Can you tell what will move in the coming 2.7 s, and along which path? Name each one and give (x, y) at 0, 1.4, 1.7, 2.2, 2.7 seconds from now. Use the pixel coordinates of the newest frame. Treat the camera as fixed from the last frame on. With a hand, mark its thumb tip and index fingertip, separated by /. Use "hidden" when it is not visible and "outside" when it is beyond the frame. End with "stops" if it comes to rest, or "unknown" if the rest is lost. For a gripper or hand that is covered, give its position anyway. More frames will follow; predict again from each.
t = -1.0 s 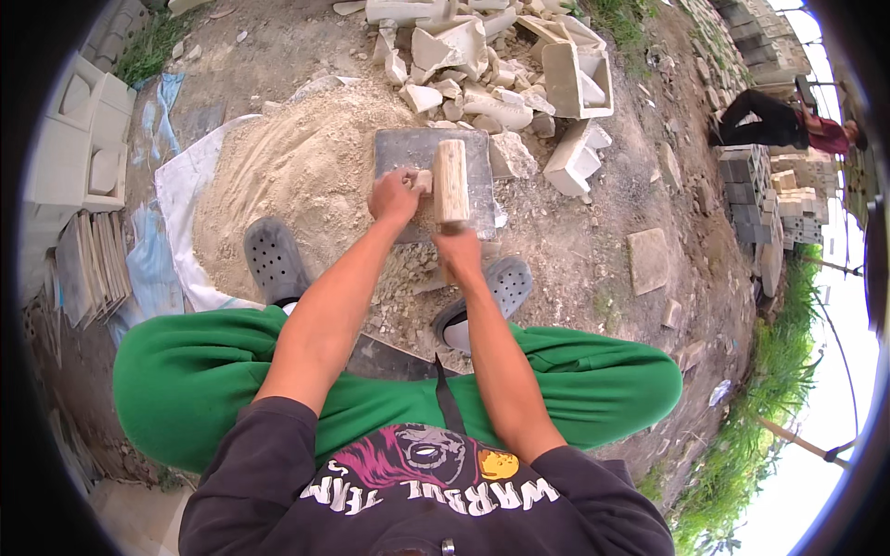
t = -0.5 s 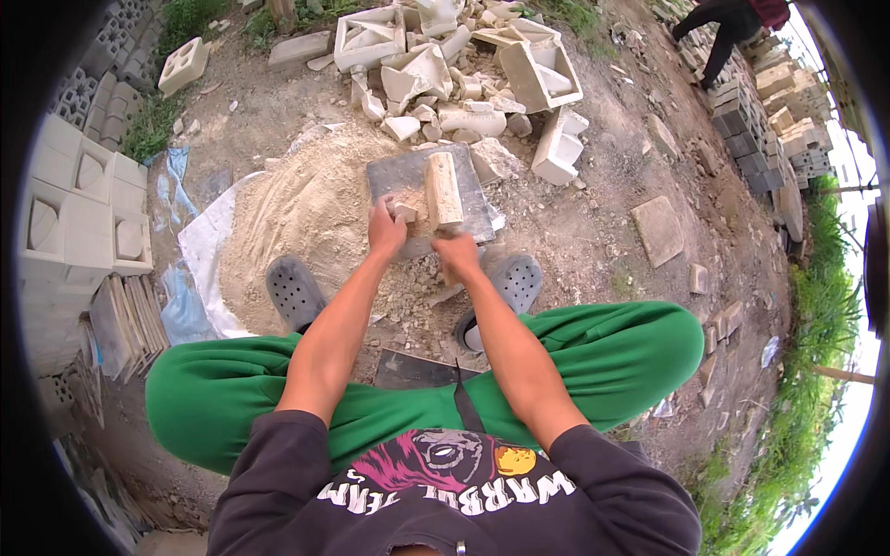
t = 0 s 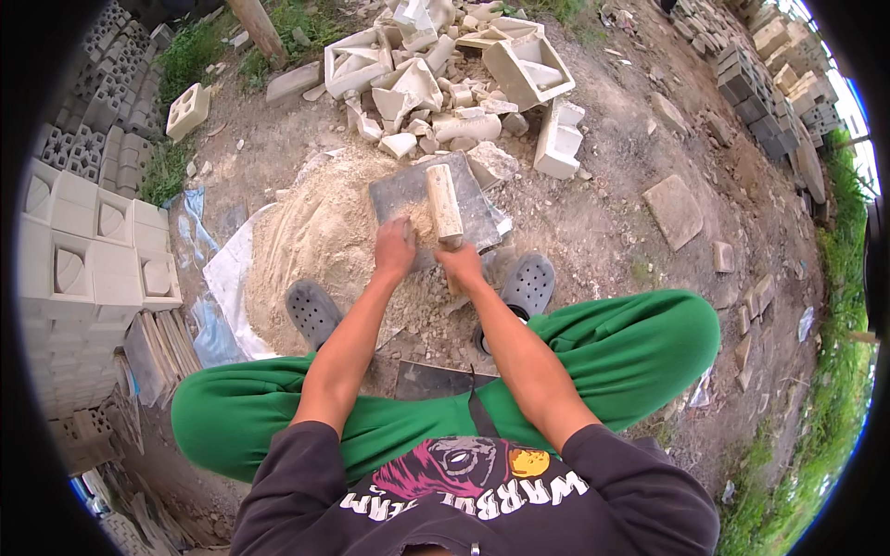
wooden block mallet: (444, 204) (453, 146) (458, 184) (480, 127) (470, 144)
right hand: (438, 255)/(443, 255) (436, 205)/(444, 204) (437, 236)/(445, 234) (434, 195)/(440, 187) (451, 201)/(457, 199)

